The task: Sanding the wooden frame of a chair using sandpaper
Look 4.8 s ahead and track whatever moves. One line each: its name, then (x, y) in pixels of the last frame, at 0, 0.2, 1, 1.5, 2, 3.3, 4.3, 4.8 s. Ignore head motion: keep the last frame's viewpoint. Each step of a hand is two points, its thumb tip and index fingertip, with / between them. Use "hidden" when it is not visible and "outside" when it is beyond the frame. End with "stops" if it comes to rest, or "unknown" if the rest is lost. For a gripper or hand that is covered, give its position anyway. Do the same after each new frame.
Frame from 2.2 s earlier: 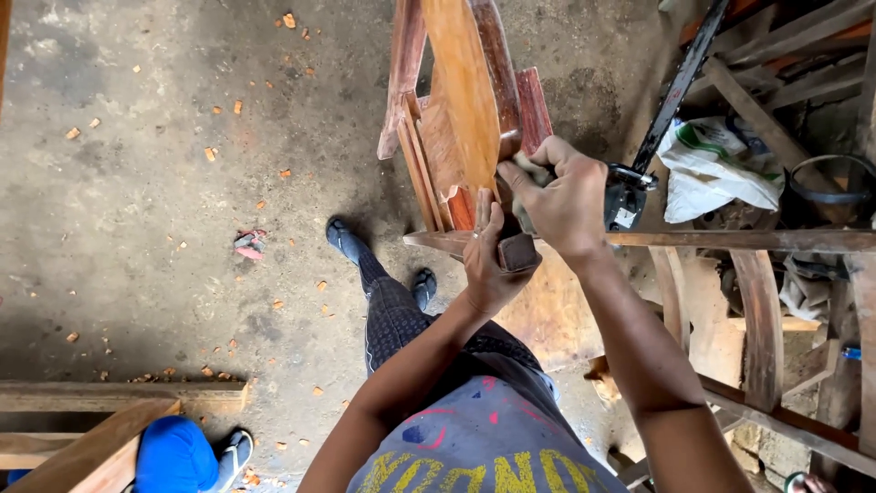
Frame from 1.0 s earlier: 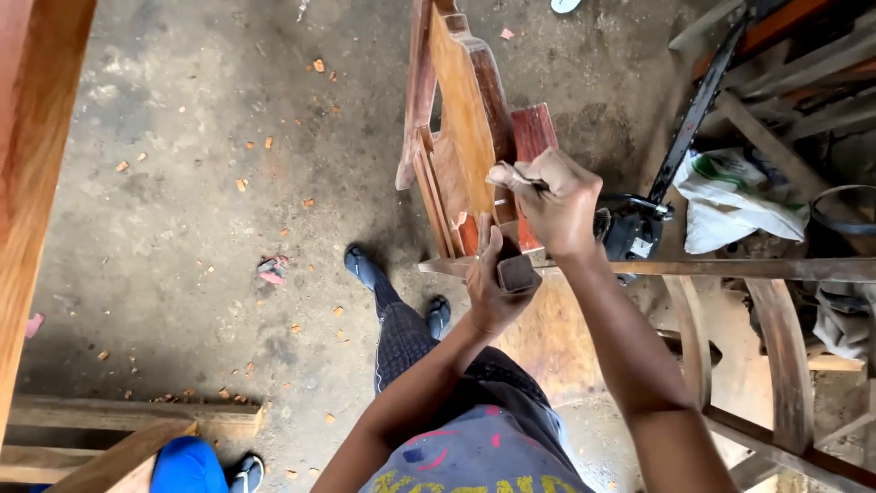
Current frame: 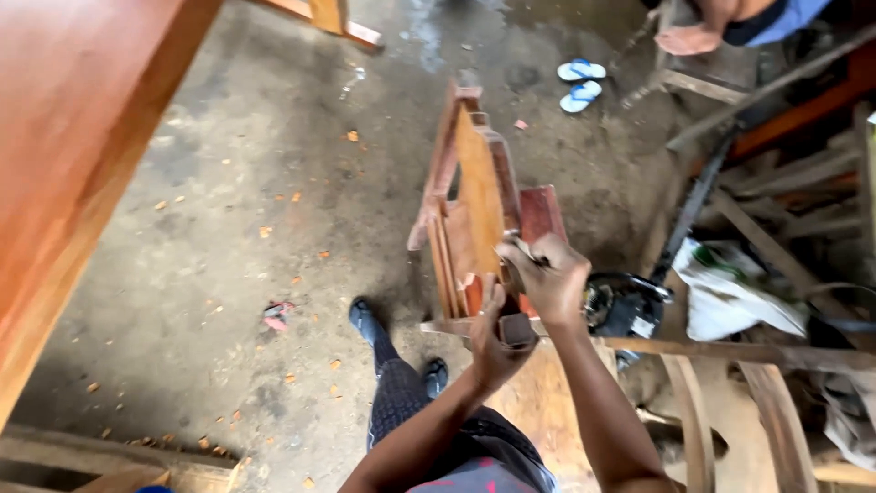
folded grey sandpaper: (515, 252) (513, 236) (517, 245) (521, 256) (530, 211) (509, 169) (523, 242) (526, 273)
left hand: (534, 327)/(500, 287) (531, 329)/(500, 287) (534, 325)/(504, 286) (535, 332)/(504, 290) (532, 328)/(500, 290) (531, 333)/(520, 315) (533, 351)/(515, 331) (524, 340)/(511, 325)
right hand: (505, 246)/(529, 260) (502, 228)/(529, 247) (506, 238)/(535, 265) (514, 239)/(544, 268) (530, 198)/(546, 223) (491, 140)/(525, 158) (508, 226)/(544, 252) (509, 263)/(543, 272)

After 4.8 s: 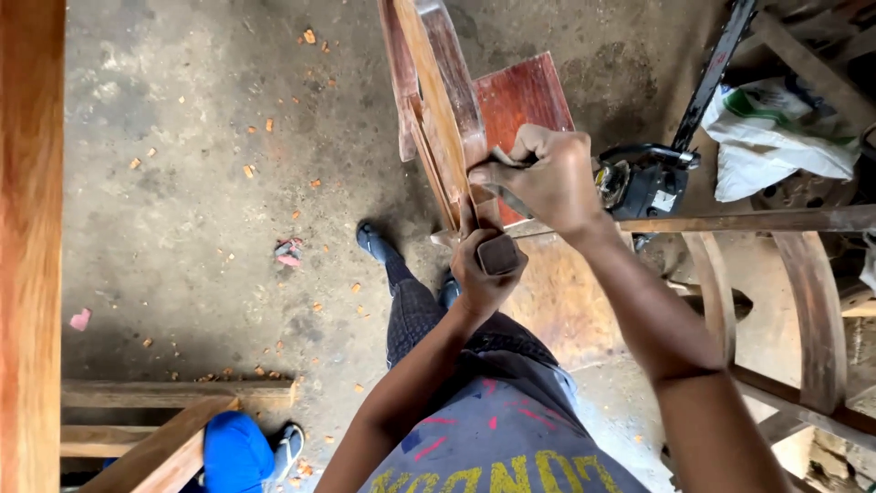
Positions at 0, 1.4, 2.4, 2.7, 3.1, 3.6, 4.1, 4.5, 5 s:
wooden chair with reddish seat: (458, 130) (449, 142) (450, 110) (441, 114) (447, 128) (451, 128) (443, 135) (416, 123) (446, 125)
folded grey sandpaper: (501, 175) (504, 151) (482, 174) (494, 173) (480, 184) (487, 164) (489, 141) (500, 149) (486, 92)
left hand: (513, 247)/(495, 236) (520, 242)/(504, 238) (524, 244)/(498, 238) (526, 241)/(497, 234) (523, 243)/(507, 230) (529, 244)/(514, 234) (528, 234)/(508, 232) (410, 155)/(404, 170) outside
right hand: (479, 167)/(520, 171) (488, 156)/(538, 161) (467, 174)/(506, 178) (497, 171)/(519, 171) (457, 181)/(503, 176) (455, 166)/(488, 157) (459, 134)/(499, 133) (476, 121)/(531, 126) (461, 42)/(505, 66)

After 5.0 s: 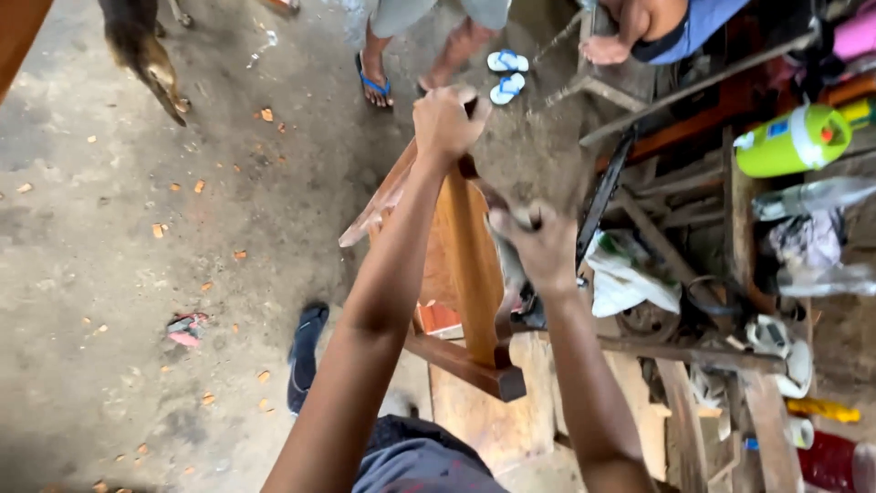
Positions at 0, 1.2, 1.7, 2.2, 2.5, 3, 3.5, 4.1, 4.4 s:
wooden chair with reddish seat: (449, 257) (440, 245) (434, 237) (435, 232) (438, 236) (433, 226) (438, 222) (433, 228) (427, 219)
folded grey sandpaper: (508, 253) (523, 238) (488, 173) (492, 184) (506, 191) (487, 183) (487, 191) (487, 202) (492, 175)
left hand: (481, 101)/(464, 118) (456, 83)/(470, 99) (449, 91)/(457, 112) (452, 95)/(465, 112) (448, 100)/(465, 115) (452, 90)/(460, 113) (450, 95)/(470, 115) (446, 105)/(463, 120) (448, 97)/(463, 113)
right hand: (495, 216)/(523, 238) (500, 207)/(526, 211) (454, 175)/(499, 180) (467, 177)/(482, 172) (474, 182)/(478, 184) (469, 172)/(488, 184) (470, 172)/(496, 187) (460, 178)/(483, 181) (468, 158)/(483, 161)

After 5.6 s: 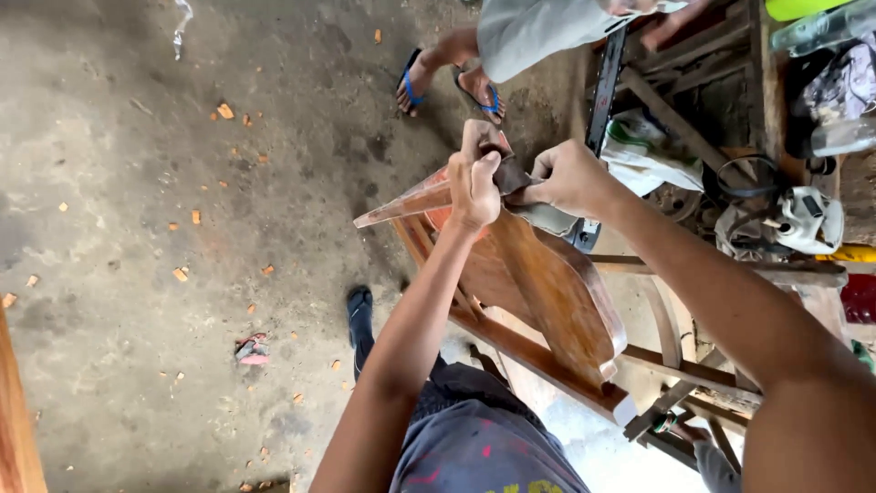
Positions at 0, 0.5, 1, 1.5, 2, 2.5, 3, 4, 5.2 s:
wooden chair with reddish seat: (513, 274) (504, 265) (516, 267) (535, 247) (569, 239) (587, 243) (575, 229) (561, 207) (567, 235)
folded grey sandpaper: (545, 214) (544, 209) (547, 214) (547, 212) (533, 215) (522, 216) (560, 249) (579, 259) (599, 296)
left hand: (496, 151)/(501, 144) (491, 148)/(497, 145) (489, 151)/(493, 145) (486, 149)/(472, 129) (490, 150)/(467, 127) (507, 146)/(484, 122) (494, 155)/(478, 134) (487, 148)/(460, 131) (485, 155)/(467, 140)
right hand: (517, 199)/(538, 195) (514, 195)/(538, 190) (532, 189)/(536, 201) (515, 193)/(542, 200) (507, 192)/(530, 201) (498, 190)/(515, 197) (530, 227)/(547, 225) (547, 233)/(574, 239) (572, 265)/(603, 275)

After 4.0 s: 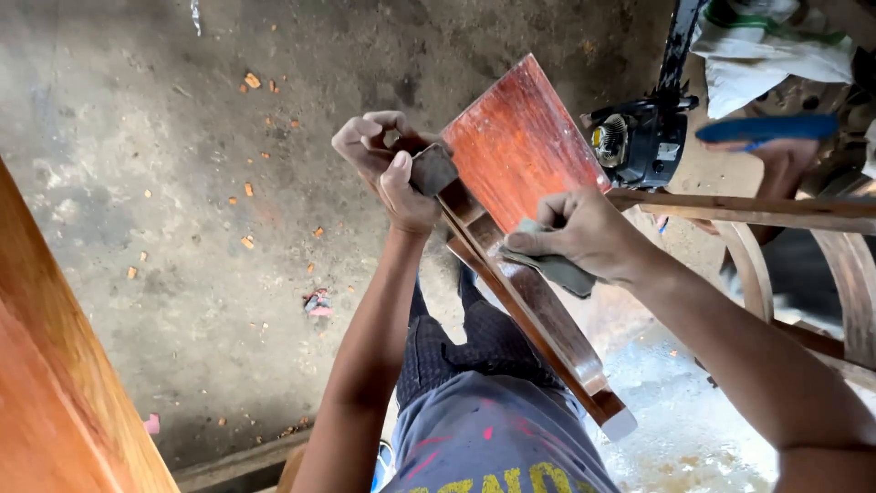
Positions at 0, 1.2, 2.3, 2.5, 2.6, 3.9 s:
wooden chair with reddish seat: (509, 212) (539, 234) (610, 271) (614, 282) (612, 288) (621, 351)
folded grey sandpaper: (554, 264) (567, 317) (556, 327) (597, 371) (588, 366) (708, 299)
left hand: (397, 154)/(371, 131) (404, 158)/(377, 144) (508, 279)/(531, 261) (529, 293)/(543, 280) (529, 291)/(538, 280) (566, 308)/(572, 279)
right hand: (513, 233)/(550, 238) (531, 280)/(575, 290) (534, 318)/(559, 306) (571, 360)/(600, 350) (567, 365)/(586, 352) (730, 280)/(726, 282)

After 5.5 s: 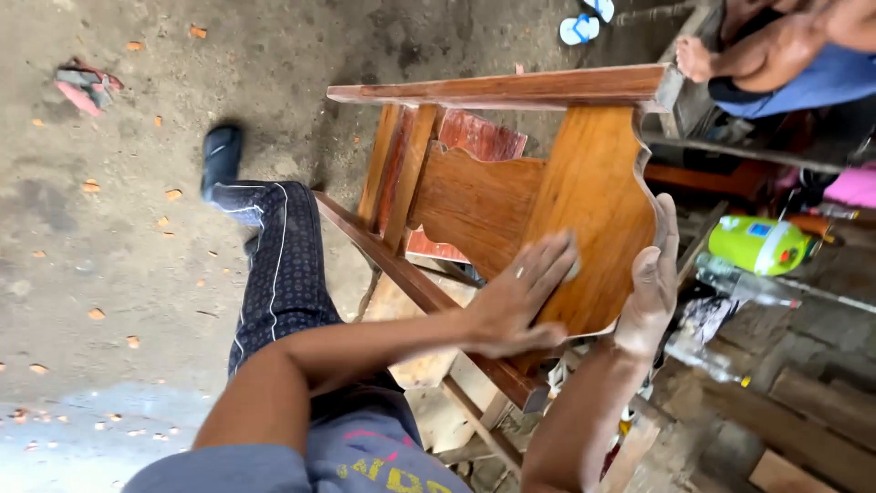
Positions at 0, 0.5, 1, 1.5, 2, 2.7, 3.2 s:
wooden chair with reddish seat: (493, 205) (483, 213) (484, 204) (517, 213) (515, 217) (522, 242) (523, 238)
folded grey sandpaper: (568, 267) (577, 145) (580, 203) (622, 275) (660, 201) hidden hidden
left hand: (572, 340)/(579, 251) (593, 197)/(580, 127) (583, 279)/(584, 192) (602, 359)/(622, 262) (642, 277)/(658, 182) (565, 347)/(595, 293) (579, 297)/(582, 223)
right hand: (651, 251)/(668, 199) (613, 271)/(663, 200) (620, 275)/(661, 202) (662, 247)/(670, 192) (659, 240)/(668, 189) (677, 252)/(653, 194) (626, 242)/(648, 194)

